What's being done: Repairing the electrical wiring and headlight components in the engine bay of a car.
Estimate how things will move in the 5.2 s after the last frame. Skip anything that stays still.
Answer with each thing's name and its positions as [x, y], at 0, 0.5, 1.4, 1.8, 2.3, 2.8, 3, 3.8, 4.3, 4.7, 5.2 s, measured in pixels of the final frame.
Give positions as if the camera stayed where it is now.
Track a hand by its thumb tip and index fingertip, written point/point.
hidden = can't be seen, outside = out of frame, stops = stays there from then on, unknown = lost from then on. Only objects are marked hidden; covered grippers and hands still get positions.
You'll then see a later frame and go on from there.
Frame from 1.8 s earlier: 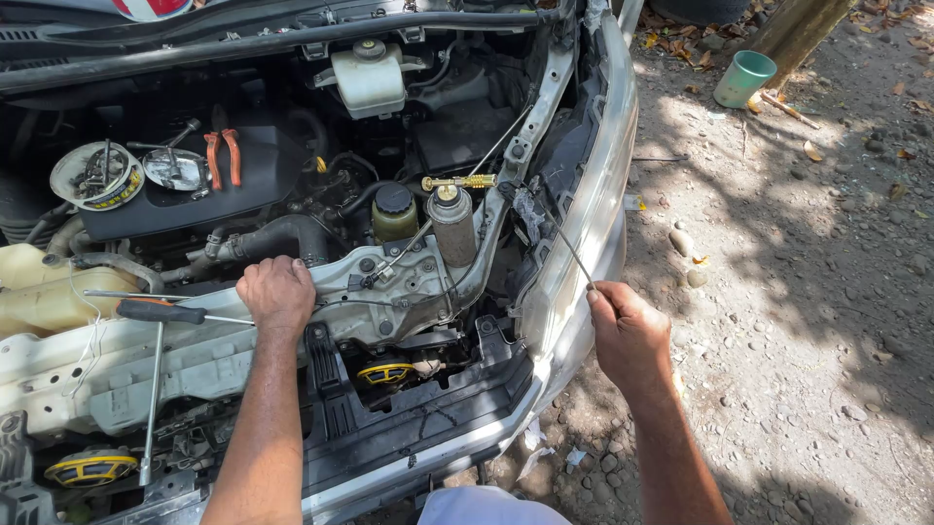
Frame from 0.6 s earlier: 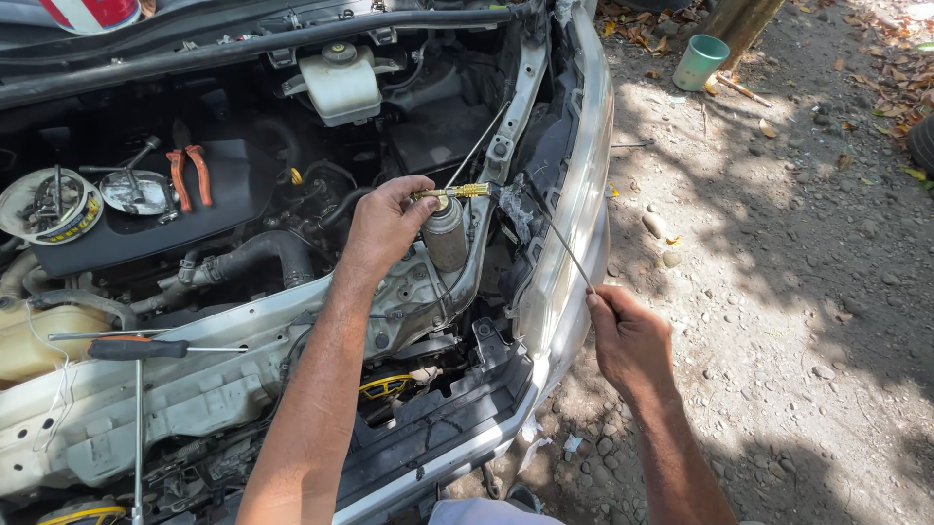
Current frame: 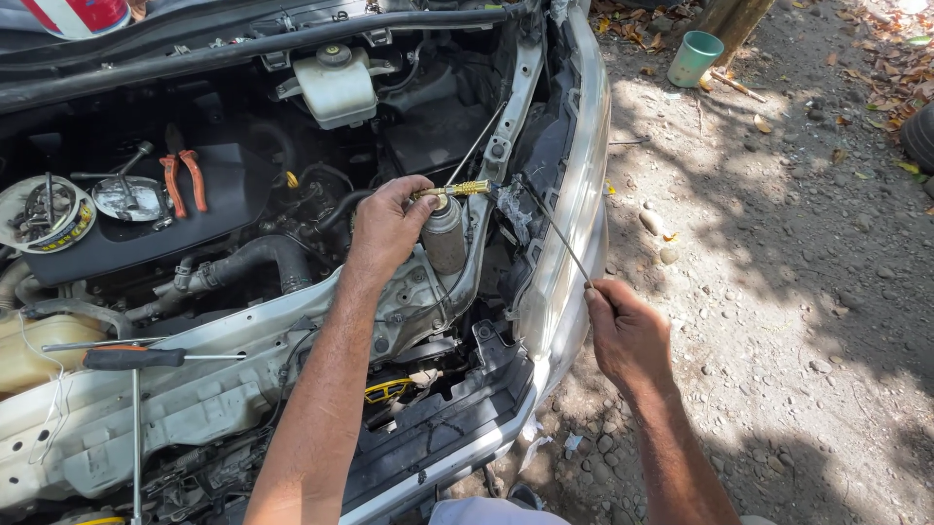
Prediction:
thin metal rod with bent tip: [568, 248] [571, 248] [567, 249] [566, 248] [566, 248] [564, 245] [561, 244] [566, 243] [563, 245] [563, 241] [579, 230]
left hand: [436, 201]/[430, 185] [430, 204]/[421, 182] [412, 193]/[417, 189] [412, 193]/[417, 189] [411, 193]/[416, 190] [392, 195]/[395, 189] [379, 203]/[386, 197] [414, 192]/[420, 189] [414, 192]/[419, 190] [384, 195]/[386, 189] [323, 279]/[315, 263]
right hand: [592, 294]/[590, 287] [593, 293]/[590, 286] [591, 296]/[586, 288] [590, 295]/[587, 286] [590, 294]/[587, 286] [590, 290]/[586, 284] [586, 289]/[584, 282] [592, 290]/[589, 282] [589, 293]/[586, 286] [590, 290]/[586, 284] [606, 276]/[606, 269]

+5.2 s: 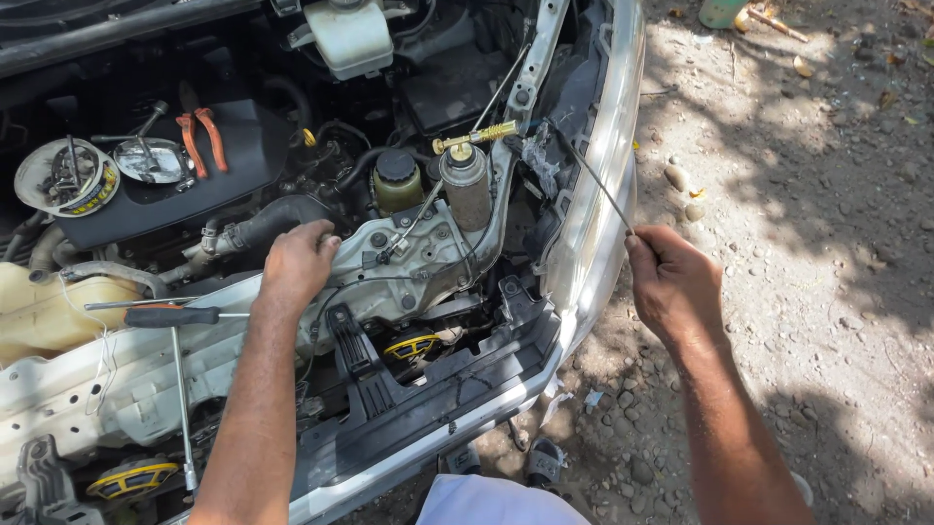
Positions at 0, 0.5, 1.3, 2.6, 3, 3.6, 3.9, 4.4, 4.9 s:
thin metal rod with bent tip: [606, 193] [604, 272] [526, 395] [505, 387] [506, 387] [517, 386] [501, 386] [481, 386] [473, 387]
left hand: [337, 240]/[329, 224] [322, 237]/[282, 217] [307, 231]/[304, 245] [317, 231]/[312, 251] [320, 231]/[311, 250] [317, 246]/[315, 249] [321, 240]/[320, 250] [321, 236]/[320, 249] [318, 230]/[317, 248]
right hand: [633, 241]/[632, 235] [632, 309]/[629, 289] [561, 409]/[551, 396] [529, 400]/[514, 381] [528, 401]/[512, 381] [521, 403]/[501, 387] [504, 401]/[494, 385] [488, 414]/[484, 387] [479, 410]/[481, 392]

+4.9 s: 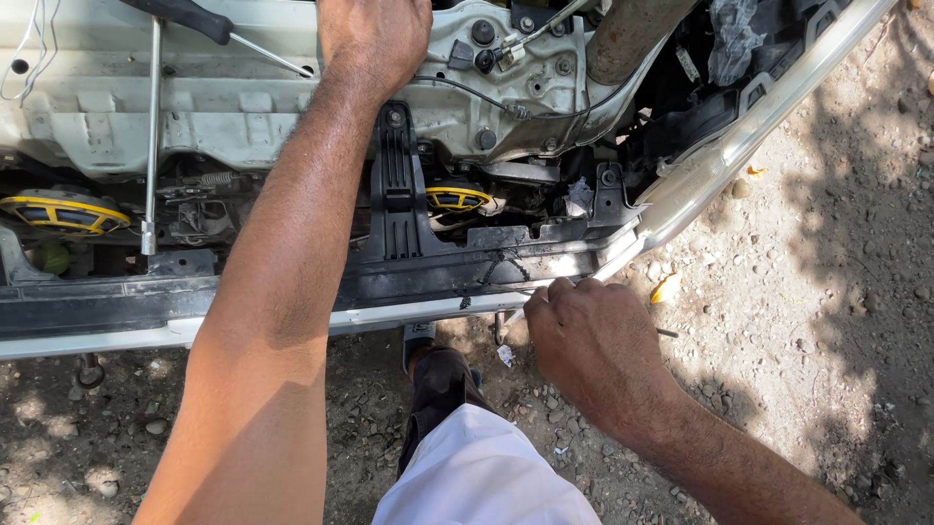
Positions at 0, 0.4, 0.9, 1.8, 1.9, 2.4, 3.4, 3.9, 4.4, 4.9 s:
thin metal rod with bent tip: [555, 302] [553, 297] [554, 297] [556, 298] [553, 299] [533, 281] [563, 324] [555, 312] [639, 297] outside
left hand: outside/[400, 12] outside/[392, 4] outside/[392, 10] outside/[395, 12] outside/[395, 13] outside/[400, 9] [437, 2]/outside outside outside outside
right hand: [554, 331]/[559, 310] [553, 329]/[555, 310] [551, 321]/[551, 312] [557, 320]/[553, 309] [558, 326]/[554, 314] [550, 293]/[558, 297] [566, 335]/[551, 328] [553, 323]/[550, 322] [652, 317]/[628, 296] outside

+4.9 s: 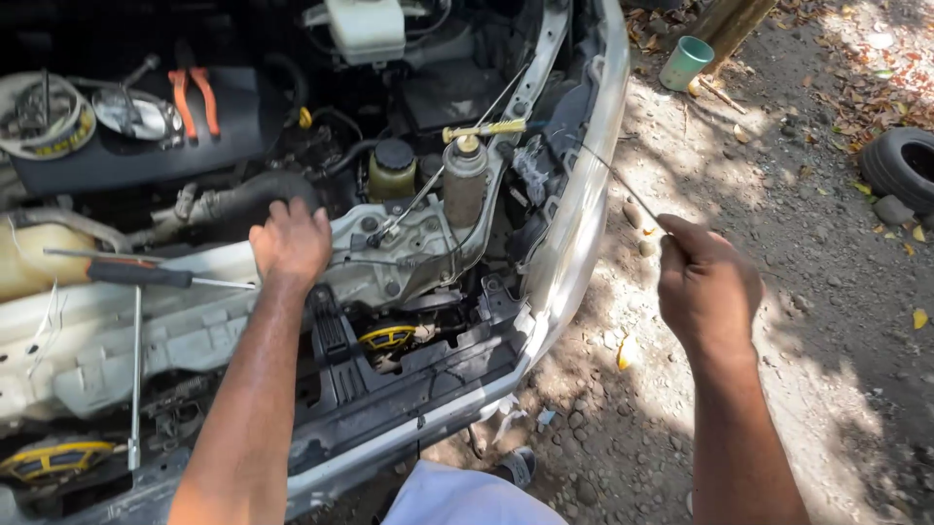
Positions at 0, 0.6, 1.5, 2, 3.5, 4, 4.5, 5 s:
thin metal rod with bent tip: [630, 191] [629, 180] [625, 185] [619, 181] [612, 183] stops
left hand: [323, 213]/[299, 210] [312, 210]/[290, 204] [304, 207]/[283, 201] [304, 209]/[282, 204] [298, 210]/[275, 201] [298, 211]/[276, 202] [296, 213]/[273, 204] [298, 204]/[279, 205]
right hand: [667, 239]/[663, 219] [662, 219]/[654, 202] [653, 221]/[645, 205] [653, 221]/[646, 203] [645, 223]/[639, 207] [645, 223]/[638, 207] [644, 225]/[638, 209] [652, 229]/[646, 212]

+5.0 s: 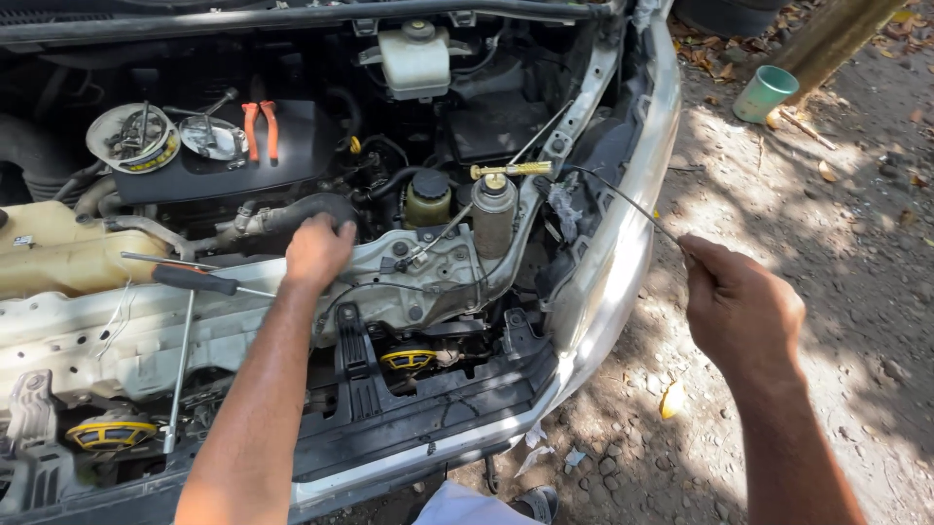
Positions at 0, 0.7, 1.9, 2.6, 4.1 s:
thin metal rod with bent tip: [648, 216] [631, 217] [670, 215] [685, 249] [679, 238]
orange-handled pliers: [260, 117] [246, 112] [305, 298] [447, 494] [452, 492]
left hand: [346, 223]/[329, 223] [268, 139]/[223, 138] [335, 337]/[335, 319] [463, 520]/[460, 510] [464, 515]/[459, 512]
right hand: [692, 266]/[685, 246] [665, 259]/[662, 245] [701, 259]/[692, 242] [731, 297]/[720, 280] [717, 271]/[710, 253]

